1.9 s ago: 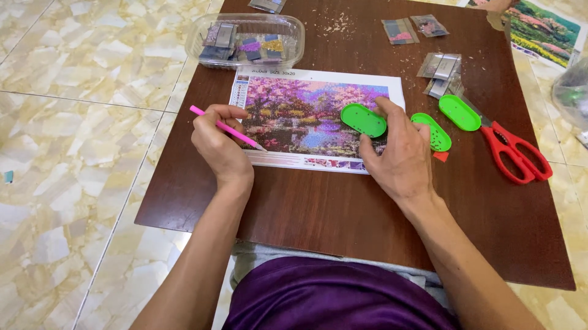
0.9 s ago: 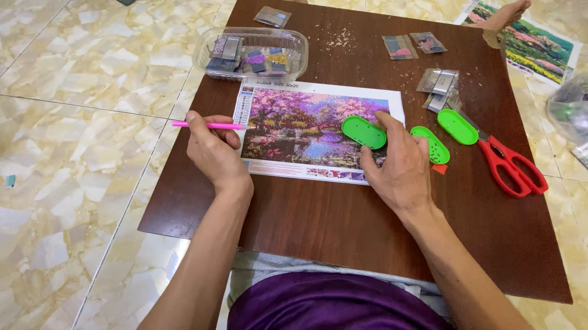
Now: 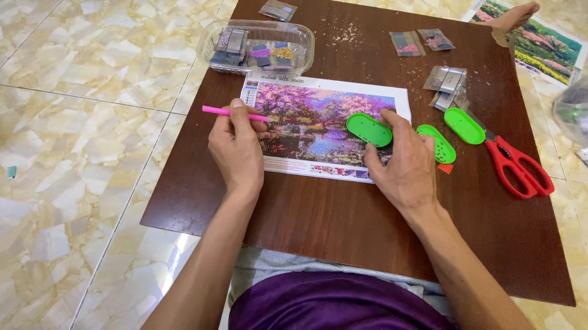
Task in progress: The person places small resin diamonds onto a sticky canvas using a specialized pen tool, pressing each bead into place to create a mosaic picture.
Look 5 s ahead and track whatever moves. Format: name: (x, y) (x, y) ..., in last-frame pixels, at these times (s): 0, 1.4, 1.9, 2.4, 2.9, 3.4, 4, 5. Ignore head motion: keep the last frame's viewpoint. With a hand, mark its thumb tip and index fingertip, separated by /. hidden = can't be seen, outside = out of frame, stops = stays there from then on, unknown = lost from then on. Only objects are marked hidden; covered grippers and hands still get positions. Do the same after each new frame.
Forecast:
pink diamond painting pen: (239, 115) (242, 115) (247, 101) (225, 100) (236, 117) (239, 117) (209, 96) (229, 106)
green oval bead tray: (369, 130) (356, 126) (354, 120) (363, 112) (363, 114) (369, 116) (366, 118) (370, 123)
left hand: (238, 100)/(259, 116) (248, 105)/(260, 121) (254, 95)/(262, 109) (225, 87)/(248, 100) (240, 106)/(255, 119) (239, 104)/(258, 116) (212, 83)/(231, 96) (228, 92)/(245, 105)
right hand: (371, 149)/(382, 113) (357, 145)/(364, 112) (354, 139)/(366, 104) (363, 130)/(378, 93) (360, 134)/(378, 94) (368, 133)/(385, 97) (366, 138)/(382, 100) (370, 141)/(384, 106)

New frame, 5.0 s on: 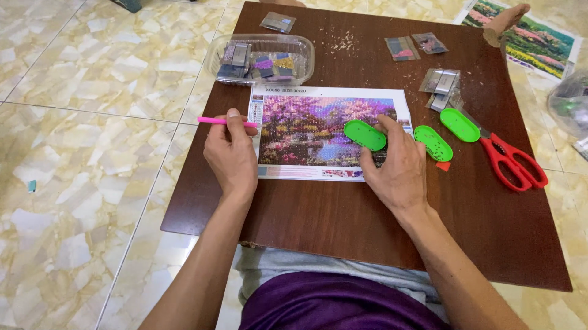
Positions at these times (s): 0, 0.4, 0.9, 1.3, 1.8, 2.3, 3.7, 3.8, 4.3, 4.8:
pink diamond painting pen: (231, 123) (236, 119) (240, 120) (240, 119) (243, 120) (246, 120) (316, 133) stops
green oval bead tray: (366, 135) (366, 137) (364, 136) (364, 136) (364, 136) (364, 136) (381, 128) stops
left hand: (230, 111)/(247, 122) (239, 110)/(251, 123) (242, 112)/(255, 126) (245, 113)/(257, 125) (246, 112)/(257, 125) (249, 111)/(261, 126) (325, 127)/(333, 115) (326, 130)/(335, 117) (326, 143)/(330, 130) (327, 146)/(330, 129)
right hand: (366, 152)/(378, 119) (367, 154)/(378, 120) (364, 154)/(376, 121) (365, 154)/(376, 121) (365, 154)/(374, 124) (365, 155)/(373, 125) (381, 148)/(391, 116) (383, 147)/(393, 116) (380, 148)/(387, 122) (376, 148)/(385, 122)

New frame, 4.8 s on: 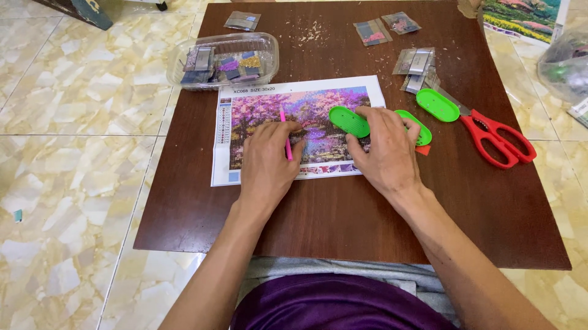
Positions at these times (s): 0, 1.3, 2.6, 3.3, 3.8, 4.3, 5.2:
pink diamond painting pen: (286, 131) (294, 134) (324, 109) (288, 113) (307, 123) (314, 128) (282, 130)
green oval bead tray: (350, 121) (339, 136) (368, 116) (331, 108) (336, 116) (339, 116) (324, 118)
green oval bead tray: (437, 105) (437, 105) (437, 105) (366, 123) (349, 130) (351, 130) (441, 108)
left hand: (299, 143)/(299, 126) (314, 125)/(314, 121) (347, 111)/(346, 105) (306, 108)/(305, 100) (318, 122)/(323, 119) (323, 132)/(327, 130) (305, 118)/(299, 120)
right hand: (350, 139)/(355, 111) (341, 153)/(350, 120) (436, 124)/(454, 90) (366, 141)/(378, 98) (351, 150)/(364, 107) (352, 148)/(366, 105) (441, 121)/(465, 90)

